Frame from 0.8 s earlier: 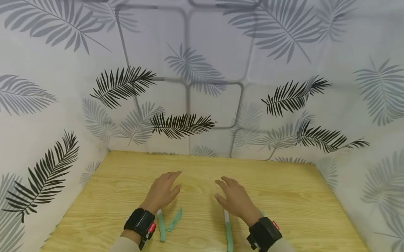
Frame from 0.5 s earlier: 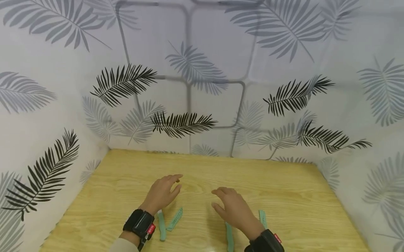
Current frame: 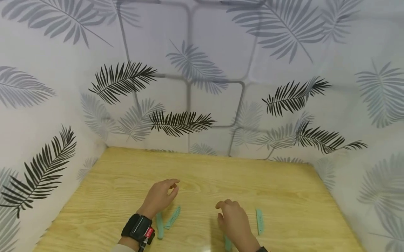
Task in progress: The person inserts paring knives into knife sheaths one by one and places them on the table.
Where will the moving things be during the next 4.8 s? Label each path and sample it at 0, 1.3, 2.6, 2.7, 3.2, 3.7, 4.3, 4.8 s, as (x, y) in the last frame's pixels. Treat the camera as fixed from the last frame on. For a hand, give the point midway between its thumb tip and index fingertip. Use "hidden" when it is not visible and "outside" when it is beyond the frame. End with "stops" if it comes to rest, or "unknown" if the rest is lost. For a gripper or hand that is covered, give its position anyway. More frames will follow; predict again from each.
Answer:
paring knife with green handle: (227, 241) (224, 220) (215, 218) (215, 218) (217, 220) (217, 223) stops
left hand: (183, 180) (177, 195) (175, 198) (175, 199) (179, 200) (182, 205) (183, 206) (178, 207)
right hand: (218, 206) (224, 213) (214, 212) (213, 213) (211, 215) (211, 217) (210, 219) (210, 220)

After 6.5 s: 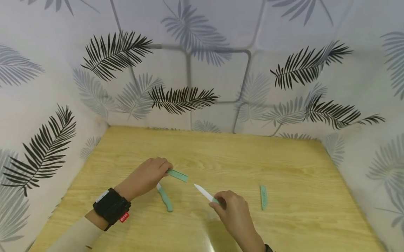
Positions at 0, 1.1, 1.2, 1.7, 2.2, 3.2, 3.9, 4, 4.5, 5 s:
green knife sheath: (177, 175) (182, 178) (182, 178) (182, 178) (185, 181) (195, 187) (198, 190) (198, 190) (200, 192) (202, 192)
left hand: (173, 169) (177, 170) (177, 170) (177, 170) (181, 172) (190, 177) (193, 180) stops

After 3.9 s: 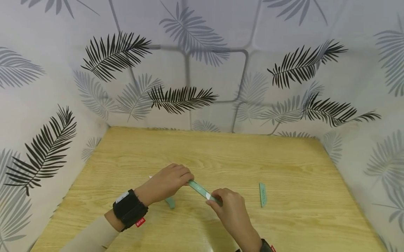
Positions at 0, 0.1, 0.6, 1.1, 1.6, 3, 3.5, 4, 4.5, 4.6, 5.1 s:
paring knife with green handle: (213, 200) (214, 200) (214, 199) (213, 197) (212, 198) (206, 192) (214, 195) (219, 201) (217, 203) stops
green knife sheath: (198, 188) (198, 188) (200, 190) (201, 190) (199, 188) (204, 180) (214, 181) (219, 191) (221, 193) stops
left hand: (193, 178) (193, 178) (195, 179) (195, 178) (194, 176) (180, 172) (179, 179) (178, 182) (180, 183) (181, 182) (179, 186)
right hand: (209, 195) (209, 195) (209, 195) (210, 195) (208, 195) (212, 188) (220, 190) (224, 196) (224, 200) stops

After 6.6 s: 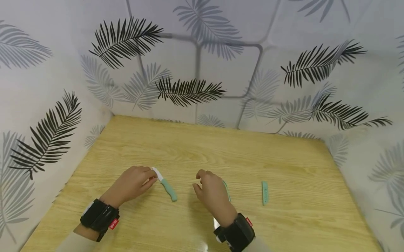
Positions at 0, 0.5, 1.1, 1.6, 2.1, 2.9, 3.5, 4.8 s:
paring knife with green handle: (165, 183) (165, 183) (156, 183) (156, 184) (156, 183) (155, 185) (157, 183) (174, 171)
left hand: (161, 175) (159, 178) (158, 178) (156, 180) (156, 181) (155, 184) (155, 183) (161, 183)
right hand: (197, 178) (178, 178) (168, 179) (169, 179) (169, 183) (172, 180) (171, 182) (179, 171)

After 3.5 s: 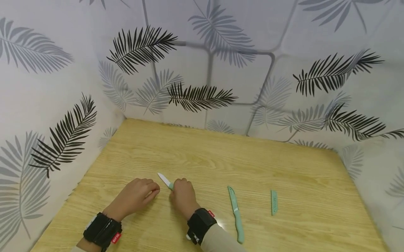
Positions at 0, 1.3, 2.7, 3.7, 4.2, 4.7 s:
paring knife with green handle: (171, 186) (181, 174) (203, 196) (207, 200) (211, 201) (215, 203)
left hand: (163, 186) (170, 187) (191, 183) (239, 183) (254, 186) (265, 189)
right hand: (180, 186) (188, 176) (209, 198) (214, 202) (217, 203) (222, 205)

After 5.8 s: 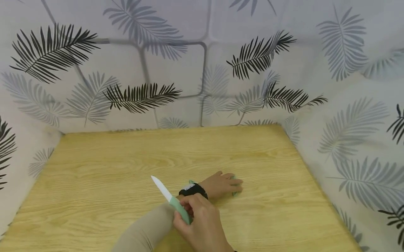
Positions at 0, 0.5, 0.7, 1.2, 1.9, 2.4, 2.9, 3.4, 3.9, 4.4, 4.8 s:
green knife sheath: (234, 185) (228, 188) (225, 190) (225, 191) (220, 190) (218, 188) (208, 178) (199, 175) (184, 173) (172, 170) (168, 167)
left hand: (233, 186) (228, 186) (227, 185) (224, 184) (219, 184) (217, 183) (209, 174) (199, 172) (188, 170) (176, 166) (172, 164)

